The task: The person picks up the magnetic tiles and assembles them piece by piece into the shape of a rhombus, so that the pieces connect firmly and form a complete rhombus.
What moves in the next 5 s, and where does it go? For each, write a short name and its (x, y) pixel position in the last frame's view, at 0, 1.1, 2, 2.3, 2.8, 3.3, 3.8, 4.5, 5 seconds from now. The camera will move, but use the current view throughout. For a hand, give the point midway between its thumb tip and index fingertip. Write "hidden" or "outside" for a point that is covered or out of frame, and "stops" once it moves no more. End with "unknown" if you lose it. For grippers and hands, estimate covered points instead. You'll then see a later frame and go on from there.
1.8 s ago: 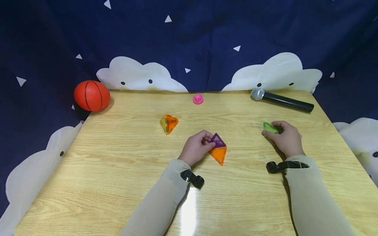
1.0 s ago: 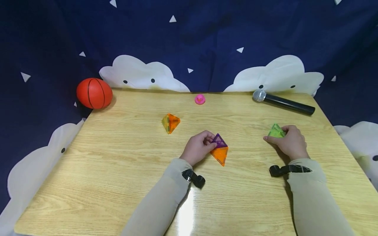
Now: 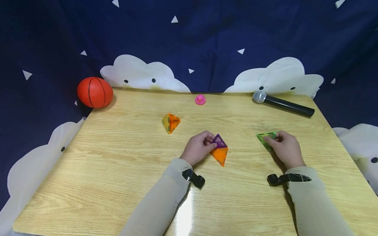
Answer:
green triangular magnetic tile: (266, 140) (251, 144) (237, 150) (235, 151) (234, 149) (231, 143) (230, 144) (228, 145) (226, 146)
right hand: (270, 139) (254, 142) (241, 149) (238, 149) (235, 148) (234, 148) (233, 149) (230, 150) (229, 151)

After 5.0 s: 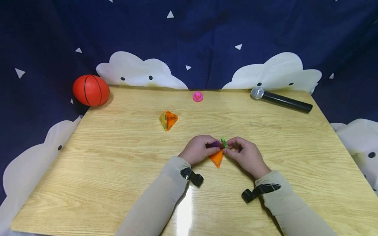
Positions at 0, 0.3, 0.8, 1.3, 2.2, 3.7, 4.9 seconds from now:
green triangular magnetic tile: (224, 143) (224, 143) (227, 144) (225, 145) (223, 145) (229, 148) (229, 149)
yellow and orange magnetic tile pyramid: (168, 120) (168, 120) (168, 120) (168, 120) (168, 120) (168, 120) (177, 125)
left hand: (221, 148) (221, 148) (218, 141) (218, 140) (222, 144) (198, 123) (178, 121)

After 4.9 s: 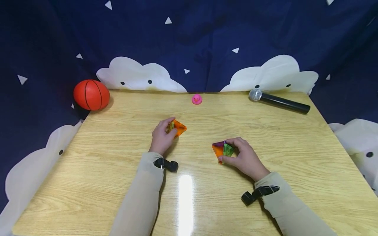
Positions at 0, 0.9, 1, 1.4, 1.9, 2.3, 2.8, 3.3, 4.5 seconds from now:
green triangular magnetic tile: (228, 150) (228, 150) (228, 150) (228, 150) (228, 149) (228, 148) (225, 148) (223, 149) (219, 148)
joined purple and orange magnetic tiles: (219, 149) (219, 149) (219, 149) (220, 149) (219, 149) (219, 148) (217, 147) (216, 146) (218, 141)
yellow and orange magnetic tile pyramid: (177, 128) (183, 137) (185, 139) (190, 142) (192, 144) (196, 146) (201, 148) (205, 149) (205, 147)
left hand: (177, 123) (182, 134) (184, 135) (186, 138) (192, 141) (195, 144) (201, 146) (203, 147) (199, 146)
right hand: (223, 150) (223, 151) (223, 151) (223, 150) (223, 150) (223, 148) (222, 146) (222, 146) (229, 145)

